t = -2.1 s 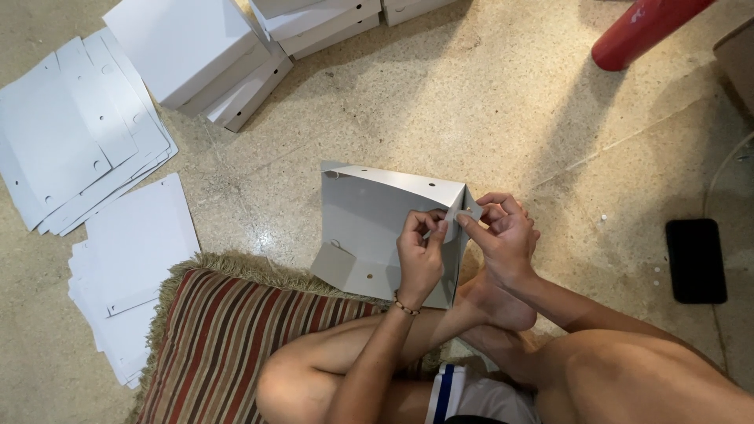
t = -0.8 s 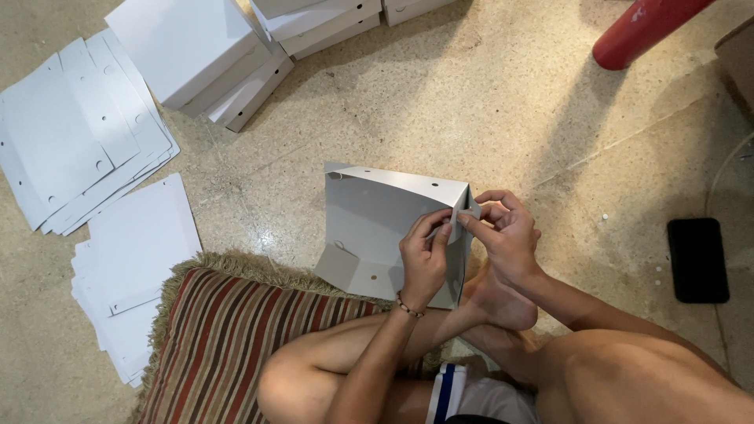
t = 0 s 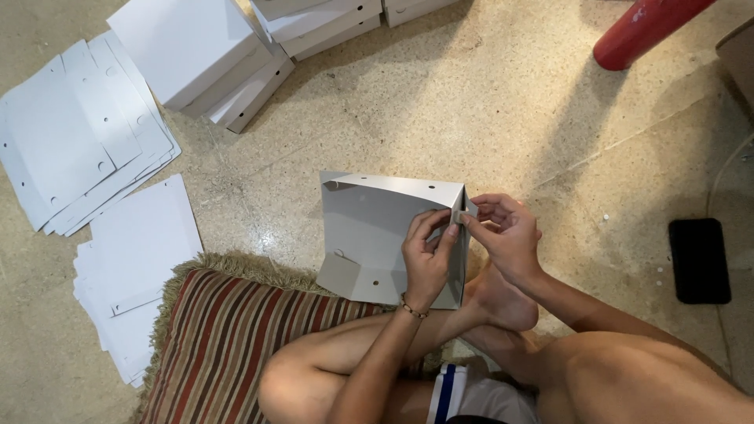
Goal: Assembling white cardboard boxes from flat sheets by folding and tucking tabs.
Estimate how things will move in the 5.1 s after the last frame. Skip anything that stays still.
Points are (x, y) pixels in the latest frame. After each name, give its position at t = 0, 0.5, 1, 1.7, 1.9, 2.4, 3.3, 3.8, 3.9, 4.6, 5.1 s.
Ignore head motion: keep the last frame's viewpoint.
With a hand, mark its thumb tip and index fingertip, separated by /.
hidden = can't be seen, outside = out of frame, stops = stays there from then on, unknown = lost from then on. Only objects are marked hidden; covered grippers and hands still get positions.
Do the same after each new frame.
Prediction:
deep white cardboard box base with grey interior: (386, 237) (386, 236) (387, 236) (402, 193) (402, 197) (391, 208) (370, 217) (362, 222) (363, 222) (353, 218) (353, 218)
left hand: (452, 226)/(449, 212) (454, 228)/(453, 213) (453, 228)/(453, 211) (424, 264)/(428, 269) (376, 268)/(380, 262) (457, 250)/(425, 220) (427, 242)/(414, 220) (425, 245)/(420, 222) (425, 244)/(421, 222) (412, 239)/(396, 207) (411, 231)/(393, 210)
right hand: (460, 218)/(472, 201) (458, 219)/(468, 199) (463, 222)/(471, 201) (464, 205)/(485, 189) (468, 197)/(483, 175) (444, 235)/(448, 213) (404, 171)/(397, 138) (404, 183)/(368, 159) (392, 177)/(368, 159) (424, 204)/(433, 182) (429, 222)/(428, 220)

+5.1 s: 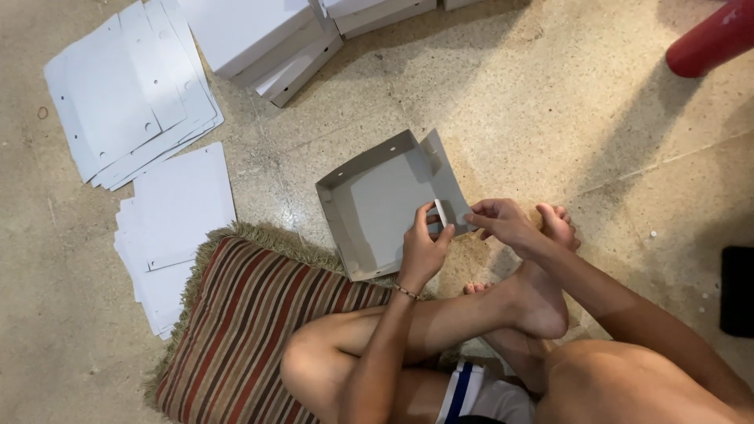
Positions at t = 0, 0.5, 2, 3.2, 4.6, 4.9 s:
deep white cardboard box base with grey interior: (390, 206) (384, 206) (385, 203) (416, 222) (409, 230) (409, 230)
left hand: (449, 226)/(432, 202) (449, 227)/(443, 220) (450, 226)/(449, 221) (476, 267)/(464, 241) (463, 215)/(465, 191) (466, 211)/(465, 187)
right hand: (466, 218)/(465, 217) (453, 222)/(454, 225) (454, 228)/(460, 229) (472, 206)/(478, 198) (466, 201)/(468, 201) (474, 202)/(470, 194)

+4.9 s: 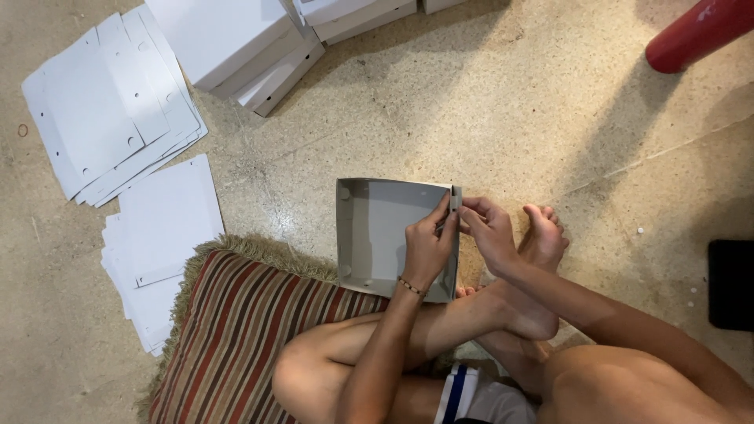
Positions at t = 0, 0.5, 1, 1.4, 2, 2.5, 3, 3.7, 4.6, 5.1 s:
deep white cardboard box base with grey interior: (395, 238) (393, 237) (414, 197) (416, 191) (350, 184) (338, 191) (328, 190) (307, 191) stops
left hand: (451, 218)/(449, 193) (455, 220)/(450, 195) (459, 242)/(479, 227) (463, 244)/(466, 245) (396, 227)/(413, 217) (395, 220)/(405, 218) (376, 227)/(377, 228) (357, 225)/(352, 222) (366, 229)/(356, 224) (365, 231)/(355, 226)
right hand: (459, 208)/(455, 200) (459, 227)/(453, 207) (492, 221)/(498, 204) (480, 218)/(477, 206) (471, 226)/(470, 203) (479, 240)/(487, 208) (500, 227)/(480, 218) (512, 213)/(472, 217) (486, 273)/(500, 274) (497, 254)/(517, 264)

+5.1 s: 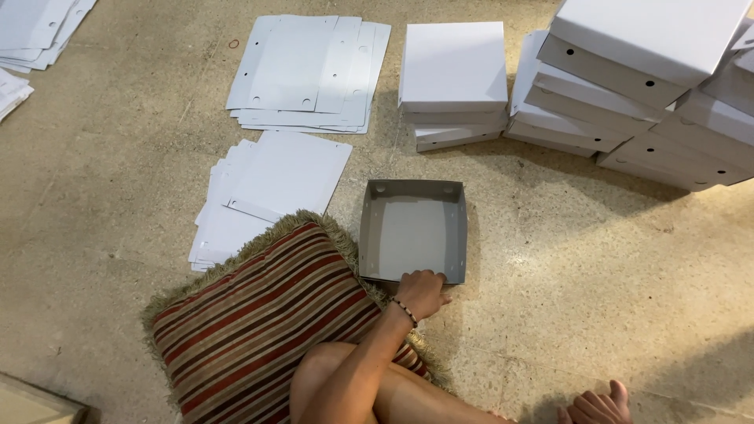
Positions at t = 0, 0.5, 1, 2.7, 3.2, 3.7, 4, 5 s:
deep white cardboard box base with grey interior: (412, 232) (412, 232) (412, 232) (414, 232) (416, 234) (416, 232) (416, 232) (628, 262)
shallow white cardboard lid sheet with grey interior: (289, 179) (289, 179) (289, 179) (289, 179) (289, 179) (289, 179) (295, 177) (423, 226)
left hand: (452, 297)/(440, 286) (453, 299)/(440, 286) (452, 299)/(439, 287) (434, 286)/(440, 288) (443, 287)/(441, 289) (335, 190)/(304, 176) (334, 196)/(310, 181) (371, 236)/(364, 222)

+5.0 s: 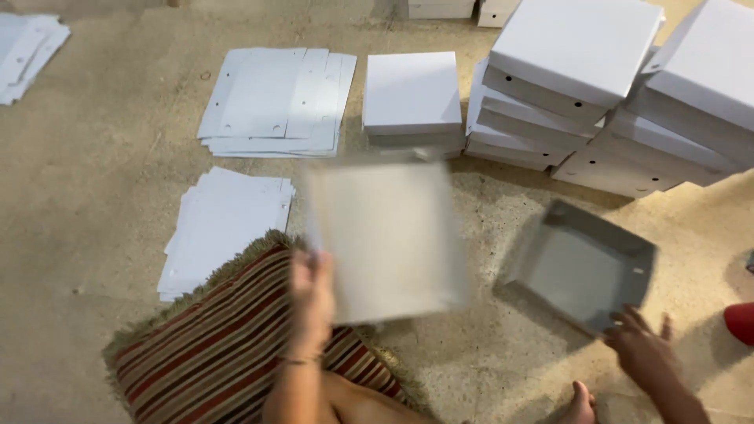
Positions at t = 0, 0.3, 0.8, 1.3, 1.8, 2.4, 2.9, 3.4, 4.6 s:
deep white cardboard box base with grey interior: (583, 267) (635, 272) stops
shallow white cardboard lid sheet with grey interior: (383, 241) (466, 281) (516, 286) (519, 347) (529, 323) (514, 262) (513, 274) (455, 274) (457, 269)
left hand: (326, 253)/(322, 240) (404, 279)/(402, 269) (489, 387)/(485, 398) (487, 269)/(482, 250) (484, 269)/(491, 269) (489, 271)/(480, 259) (504, 285)/(488, 269) (523, 312)/(516, 310) (518, 299)/(521, 294)
right hand: (623, 347)/(602, 339) (611, 350)/(623, 324) (571, 276)/(577, 285) (517, 284)/(522, 283) (520, 278)/(514, 272) (518, 292)/(514, 287) (531, 293)/(528, 293) (538, 317)/(540, 308) (525, 316)/(525, 293)

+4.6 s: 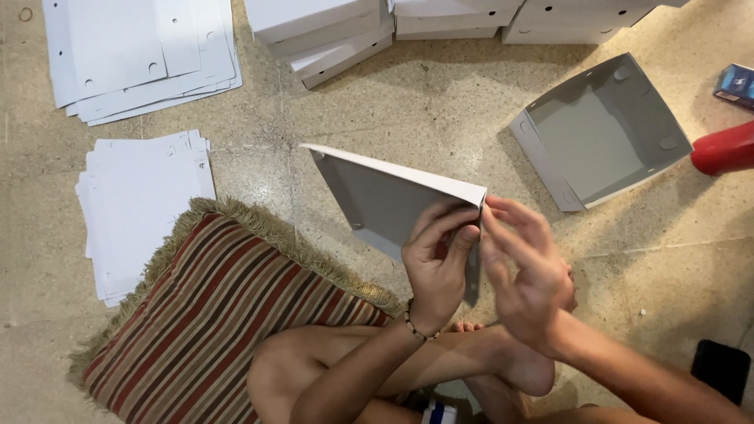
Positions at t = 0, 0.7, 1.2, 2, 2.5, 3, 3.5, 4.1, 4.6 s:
shallow white cardboard lid sheet with grey interior: (395, 210) (423, 240) (395, 205) (395, 204) (386, 199) (388, 201) (381, 193) (390, 172) (377, 176)
left hand: (477, 223)/(479, 214) (479, 310)/(476, 303) (429, 292)/(421, 239) (457, 261)/(453, 252) (452, 251)/(446, 253) (446, 259)/(444, 259) (434, 243)/(431, 241) (443, 237)/(440, 224) (440, 242)/(433, 229)
right hand: (488, 239)/(484, 212) (489, 206)/(501, 191) (486, 204)/(492, 199) (464, 261)/(460, 260) (458, 246)/(451, 245) (454, 238)/(452, 244) (446, 244)/(448, 228) (448, 232)/(451, 219) (444, 241)/(444, 228)

